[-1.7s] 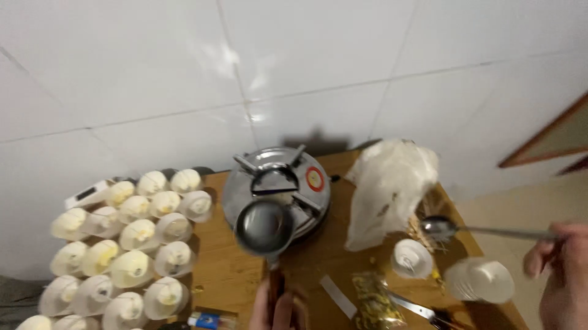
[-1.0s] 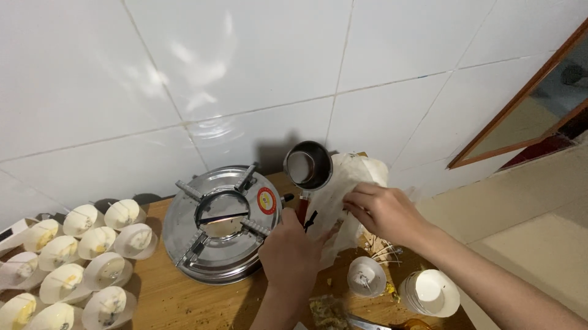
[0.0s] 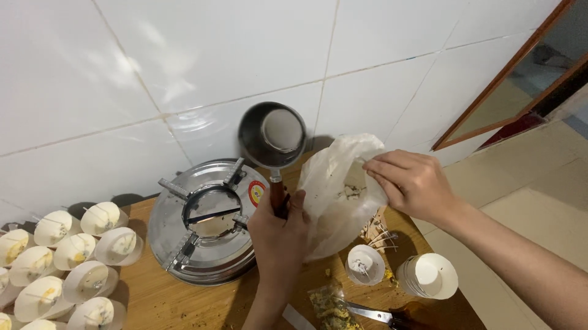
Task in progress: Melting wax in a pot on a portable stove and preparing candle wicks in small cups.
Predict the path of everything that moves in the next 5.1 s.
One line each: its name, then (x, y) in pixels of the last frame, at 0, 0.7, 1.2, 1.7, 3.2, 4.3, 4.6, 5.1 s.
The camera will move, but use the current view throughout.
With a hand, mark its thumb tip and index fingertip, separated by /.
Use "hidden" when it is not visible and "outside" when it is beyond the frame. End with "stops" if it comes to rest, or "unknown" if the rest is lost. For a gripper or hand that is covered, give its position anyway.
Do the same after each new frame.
small steel pot with wooden handle: (273, 138) (287, 135) (269, 136) (272, 137) (292, 140) (312, 144) (298, 139) (276, 136)
white plastic bag of wax flakes: (340, 194) (335, 191) (331, 194) (328, 194) (337, 194) (356, 197) (352, 189) (343, 182)
left hand: (301, 192)/(295, 205) (306, 195)/(300, 207) (295, 191)/(289, 208) (295, 195)/(296, 204) (302, 197)/(302, 203) (319, 209)/(328, 204) (315, 205)/(317, 200) (300, 195)/(294, 207)
right hand: (373, 171)/(364, 169) (367, 171)/(351, 169) (348, 167)/(342, 166) (343, 170)/(335, 171) (341, 190)/(335, 190) (392, 175)/(382, 170) (389, 164)/(381, 159) (370, 144)/(360, 146)

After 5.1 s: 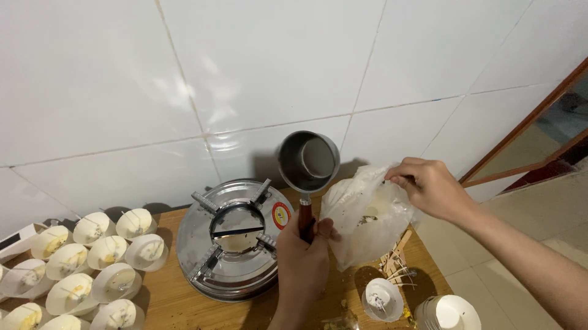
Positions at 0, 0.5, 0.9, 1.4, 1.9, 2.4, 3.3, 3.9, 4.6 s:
small steel pot with wooden handle: (309, 164) (325, 169) (330, 171) (327, 171) (334, 172) (336, 174) (339, 184) (304, 161) (301, 167)
long metal spoon: (384, 182) (380, 177) (393, 167) (392, 175) (387, 207) (388, 187) (381, 189) (376, 190) hidden
white plastic bag of wax flakes: (367, 214) (369, 210) (371, 205) (369, 205) (371, 219) (372, 223) (363, 230) (356, 219) (342, 226)
left hand: (327, 221)/(320, 233) (325, 244)/(324, 242) (333, 233)/(333, 240) (332, 230)/(335, 238) (334, 235)/(339, 228) (331, 236)/(333, 237) (324, 246)/(316, 251) (310, 225)/(305, 233) (304, 228)/(304, 230)
right hand: (396, 179)/(386, 180) (392, 164)/(385, 172) (396, 160)/(393, 169) (401, 167)/(399, 174) (410, 213)/(394, 217) (402, 186)/(396, 196) (391, 213)/(379, 228) (386, 188)/(379, 184) (343, 191)/(340, 189)

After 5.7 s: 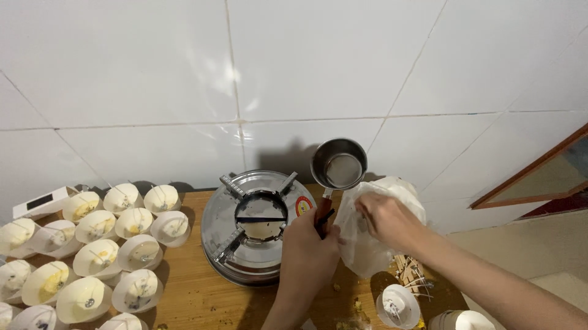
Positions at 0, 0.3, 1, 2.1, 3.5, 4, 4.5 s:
small steel pot with wooden handle: (338, 166) (347, 172) (385, 190) (349, 225) (310, 214) (308, 209) (313, 219)
long metal spoon: hidden hidden (405, 239) hidden (410, 247) (404, 246) (417, 255)
white plastic bag of wax flakes: (377, 225) (378, 226) (400, 239) (396, 246) (382, 237) (385, 237) (388, 241)
left hand: (333, 229)/(332, 234) (336, 232)/(333, 236) (365, 255)/(361, 261) (397, 308)/(372, 288) (359, 292)/(327, 289) (358, 282)/(330, 281) (358, 299)/(331, 281)
right hand: (368, 203)/(363, 217) (382, 221)/(373, 229) (424, 254)/(412, 256) (434, 239)/(412, 236) (412, 241)/(402, 241) (411, 240)/(402, 240) (428, 248)/(421, 248)

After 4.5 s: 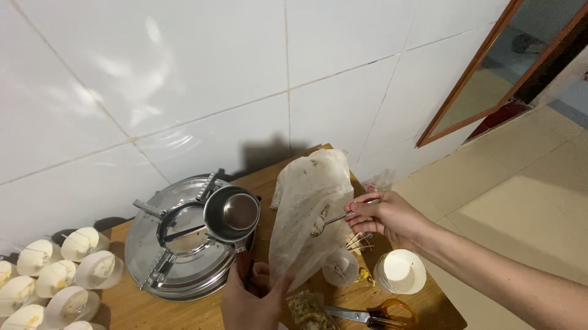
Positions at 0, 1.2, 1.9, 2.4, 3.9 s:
small steel pot with wooden handle: (231, 216) (282, 237) (253, 221) (251, 213) (261, 221)
long metal spoon: (342, 216) hidden (327, 207) (324, 211) (350, 209)
white plastic bag of wax flakes: (311, 213) (290, 229) (303, 220) stops
left hand: (292, 278)/(265, 269) (306, 297)/(284, 310) (277, 275)/(269, 283) (281, 267)/(270, 278) (279, 278)/(270, 284)
right hand: (349, 207)/(345, 209) (356, 245)/(322, 254) (337, 202)/(327, 202) (325, 200)/(322, 203) (363, 194)/(361, 195)

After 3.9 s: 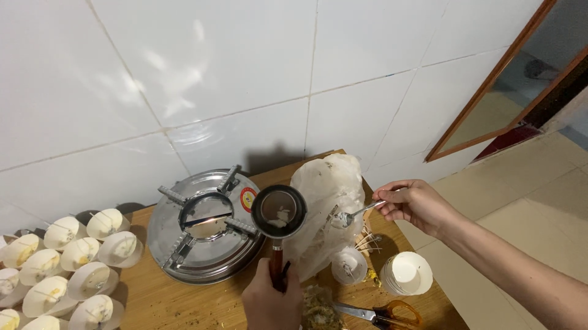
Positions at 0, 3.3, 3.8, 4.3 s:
small steel pot with wooden handle: (278, 214) hidden hidden (204, 312)
right hand: (378, 195)/(374, 197) outside outside outside

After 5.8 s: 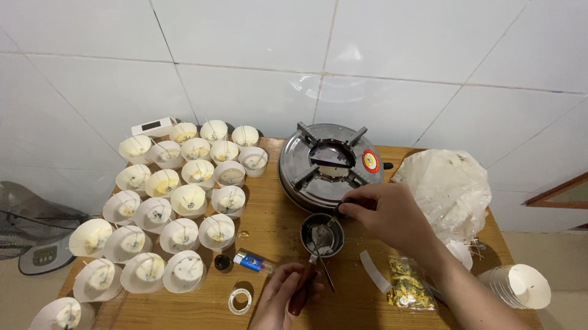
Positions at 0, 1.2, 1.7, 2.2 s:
small steel pot with wooden handle: (322, 237) hidden hidden (308, 220)
long metal spoon: (321, 258) hidden hidden (300, 227)
black-capped dropper: (339, 212) (222, 238) (223, 260) (223, 260)
right hand: (342, 207)/(340, 205) (211, 243)/(224, 243) (305, 254)/(297, 243) (330, 254)/(323, 249)

